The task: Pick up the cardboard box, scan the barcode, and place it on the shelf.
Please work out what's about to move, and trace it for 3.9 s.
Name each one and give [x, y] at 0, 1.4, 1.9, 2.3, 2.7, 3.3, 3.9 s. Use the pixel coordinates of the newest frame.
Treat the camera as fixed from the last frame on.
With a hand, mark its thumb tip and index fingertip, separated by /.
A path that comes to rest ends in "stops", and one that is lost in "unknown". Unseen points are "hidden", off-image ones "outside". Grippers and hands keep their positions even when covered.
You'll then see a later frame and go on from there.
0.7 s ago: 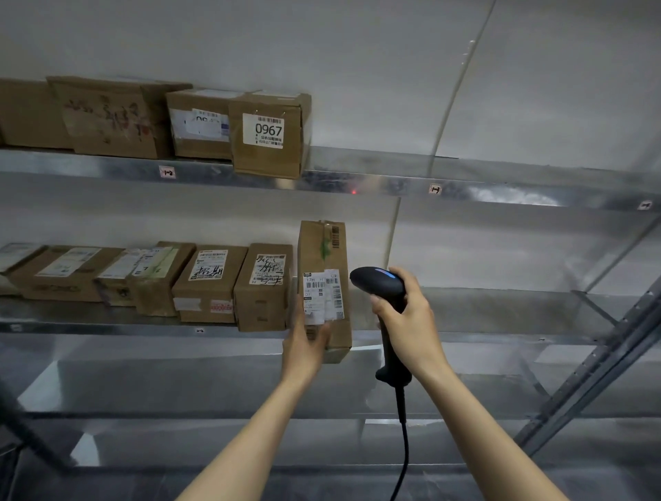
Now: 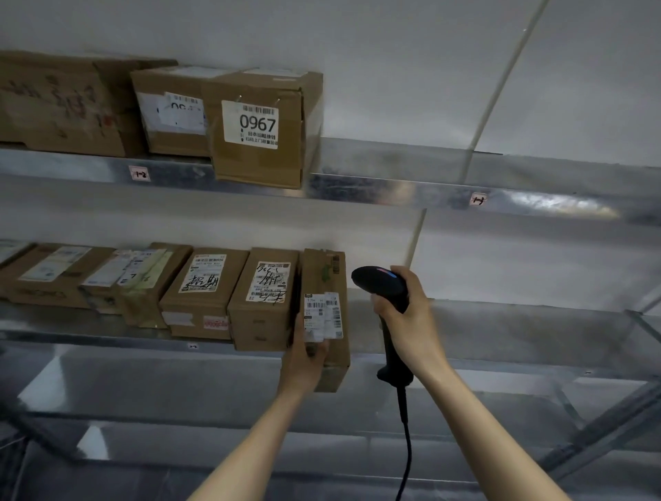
narrow cardboard box with green print and white label: [324, 318] [324, 313] [312, 310] stops
black corded barcode scanner: [391, 320] [384, 323] [365, 336] [261, 374] [173, 438] [230, 443] [279, 398]
left hand: [328, 335]/[305, 306] [319, 316]/[288, 293] [293, 328]/[266, 298] [188, 350]/[172, 309] [77, 389]/[70, 346] [131, 400]/[124, 368] [206, 395]/[195, 376]
right hand: [374, 296]/[384, 265] [371, 304]/[376, 274] [349, 310]/[357, 279] [249, 340]/[263, 307] [163, 399]/[185, 366] [225, 414]/[242, 393] [274, 382]/[285, 369]

